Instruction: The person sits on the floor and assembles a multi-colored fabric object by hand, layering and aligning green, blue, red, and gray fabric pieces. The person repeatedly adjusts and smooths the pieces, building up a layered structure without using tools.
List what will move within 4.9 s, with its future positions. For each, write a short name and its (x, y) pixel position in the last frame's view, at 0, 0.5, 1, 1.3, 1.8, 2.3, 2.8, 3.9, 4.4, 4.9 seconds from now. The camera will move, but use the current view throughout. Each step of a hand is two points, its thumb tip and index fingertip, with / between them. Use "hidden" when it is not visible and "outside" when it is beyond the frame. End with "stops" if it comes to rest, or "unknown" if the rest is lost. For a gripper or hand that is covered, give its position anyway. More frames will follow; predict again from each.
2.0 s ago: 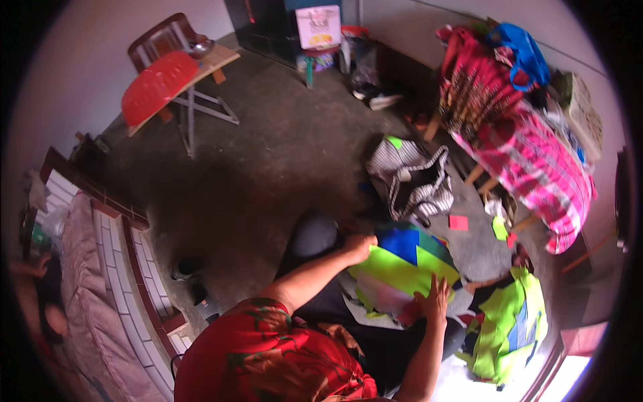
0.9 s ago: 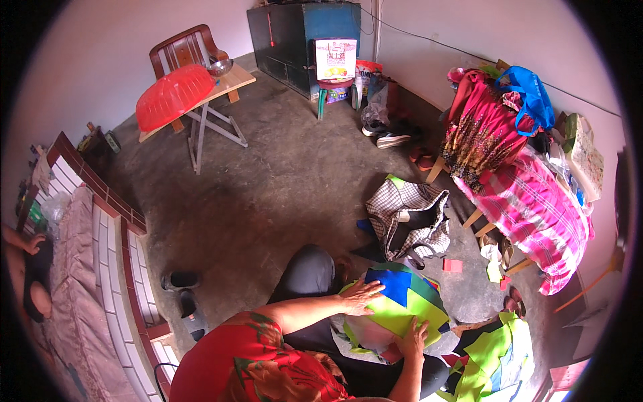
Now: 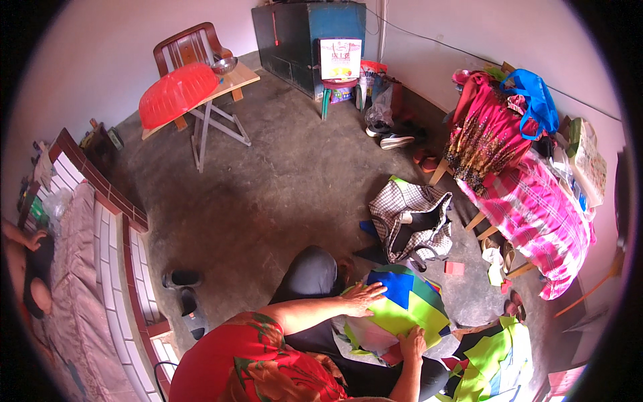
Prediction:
left hand: (370, 315)/(385, 297) (369, 326)/(388, 310) unknown
right hand: (398, 338)/(412, 331) (399, 337)/(412, 332) (402, 338)/(410, 335) (399, 339)/(408, 334) (397, 339)/(408, 335) (396, 339)/(407, 335) (396, 340)/(407, 335) (404, 332)/(431, 313) (452, 359)/(469, 351) (488, 384)/(492, 395)

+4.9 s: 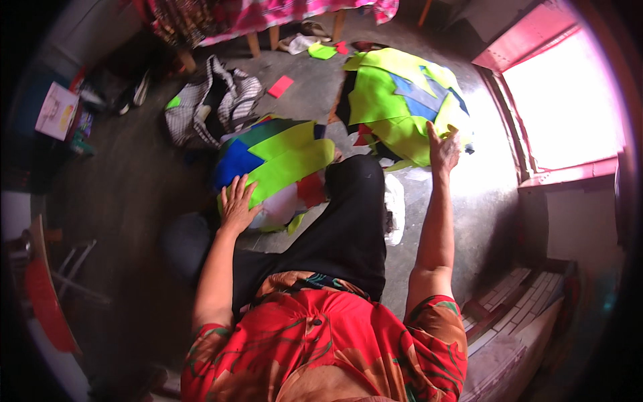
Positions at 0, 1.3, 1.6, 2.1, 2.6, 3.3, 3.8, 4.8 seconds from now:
broad neon green fabric piece: (449, 126) (233, 237) (247, 236) (252, 235) (246, 244) (247, 229) (269, 208) (259, 221)
left hand: (259, 207)/(254, 184) (234, 225)/(233, 205) (237, 235)/(234, 226) (238, 233)/(235, 223) (235, 236)/(233, 223) (219, 217)/(215, 208) (259, 214)/(255, 206) (244, 220)/(238, 213)
right hand: (428, 124)/(450, 128) (254, 225)/(252, 222) (275, 214)/(275, 211) (280, 208)/(279, 205) (264, 230)/(264, 224) (268, 220)/(276, 212) (281, 203)/(282, 188) (405, 66)/(408, 64)

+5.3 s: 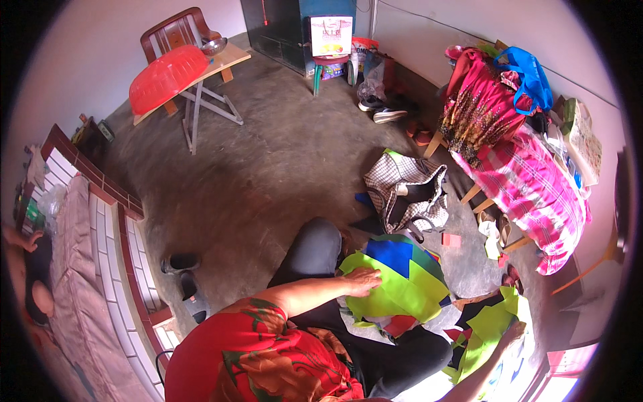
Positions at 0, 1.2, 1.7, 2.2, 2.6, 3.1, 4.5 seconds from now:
neon green fabric scrap: hidden (480, 295) (431, 309) (408, 332) (408, 295) (429, 295) (408, 314)
light gray fabric strip: hidden (473, 317) (444, 322) (424, 326) (424, 316) (456, 337) (442, 340)
left hand: (367, 292)/(373, 287) (369, 289)/(375, 284) (389, 299)/(390, 293) (412, 316)/(415, 319) (421, 290)/(424, 290) (435, 293)/(439, 292) (380, 324)/(382, 309)
right hand: (518, 321)/(517, 322) (490, 326)/(484, 316) (461, 327)/(460, 314) (442, 321)/(437, 315) (429, 317)/(427, 314) (468, 341)/(470, 333) (462, 344)/(463, 336)

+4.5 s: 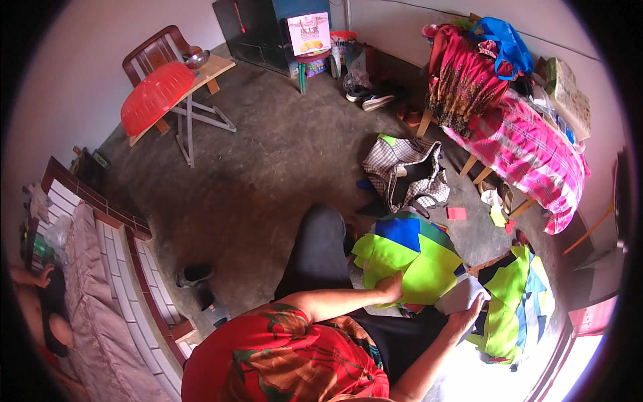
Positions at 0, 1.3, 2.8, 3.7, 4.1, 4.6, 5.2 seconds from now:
light gray fabric strip: (462, 295) (441, 288) (417, 241) (409, 234) (402, 230) (398, 229) (406, 222)
left hand: (399, 291)/(399, 276) (425, 300)/(430, 296) (430, 235)/(434, 225) (418, 242)/(416, 222) (408, 240)/(410, 223) (396, 238)/(400, 226) (410, 261)/(417, 242)
right hand: (483, 296)/(482, 288) (451, 287)/(454, 279) (460, 272)/(459, 271) (461, 268)/(459, 267) (463, 271)/(460, 271) (467, 273)/(464, 274) (480, 279)/(479, 278)

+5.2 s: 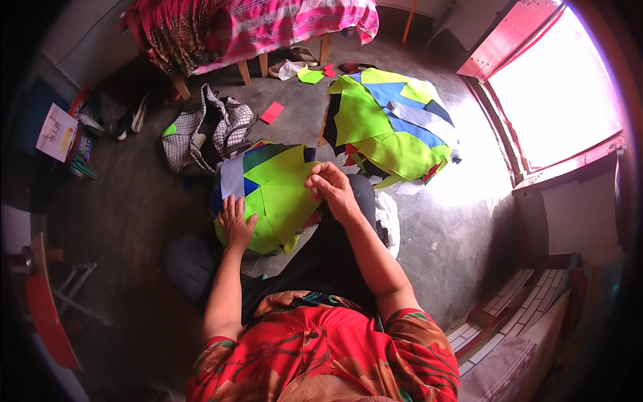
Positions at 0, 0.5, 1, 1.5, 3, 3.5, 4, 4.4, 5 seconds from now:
light gray fabric strip: (424, 121) (424, 121) (413, 108) (413, 94) (429, 99) (403, 102) (281, 236) (281, 249) (303, 249)
triangular neon green fabric piece: (419, 91) (419, 91) (419, 91) (419, 83) (424, 82) (400, 56) (264, 248) (264, 267) (247, 261)
navy blue fabric piece: (439, 111) (439, 111) hidden hidden hidden (419, 92) (388, 136) (355, 179) (302, 247)
right hand: (314, 176)/(314, 173) (431, 126)/(440, 117) (425, 104)/(431, 106) (415, 87)/(425, 81) (435, 81)/(431, 83) (431, 68)/(424, 58) (266, 233)/(260, 226) (262, 243)/(258, 238) (282, 228)/(282, 231)

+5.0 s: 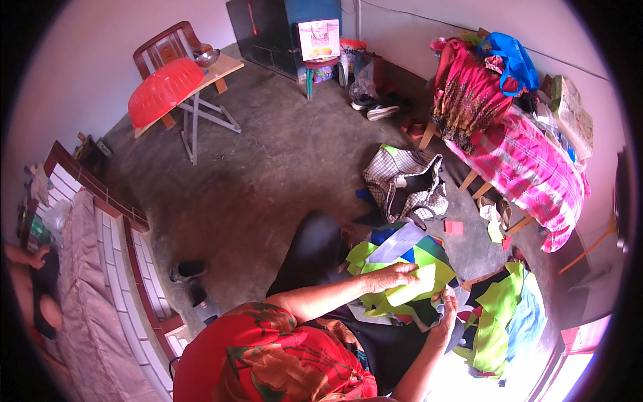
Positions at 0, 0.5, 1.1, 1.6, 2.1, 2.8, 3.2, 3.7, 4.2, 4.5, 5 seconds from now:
light gray fabric strip: (439, 312) (450, 306) (456, 300) (457, 308) (445, 306) (435, 305) (436, 303) (439, 302) (438, 313) (451, 296) (461, 295)
triangular neon green fabric piece: (412, 284) (404, 224) (428, 238) (424, 244) stops
navy blue fabric piece: (428, 311) (453, 295) (458, 289) (452, 300) (441, 302) (429, 293) (426, 287) (422, 292) (413, 268) (418, 241) (463, 236)
left hand: (419, 282)/(423, 279) (406, 224)/(408, 214) (424, 250)/(433, 246) (420, 273)/(427, 259) (440, 302)/(443, 291) (432, 293)/(430, 286) (429, 289)/(427, 278) (416, 290)/(417, 281) (417, 261)/(420, 260) (417, 238)/(418, 233) (459, 239)/(461, 229)
right hand: (448, 292)/(443, 293) (480, 293)/(477, 289) (484, 286)/(479, 283) (479, 292)/(475, 289) (464, 287)/(460, 286) (440, 289)/(445, 279) (439, 289)/(443, 280) (443, 288)/(447, 281) (446, 299)/(449, 290) (464, 286)/(466, 282) (474, 284)/(476, 282)

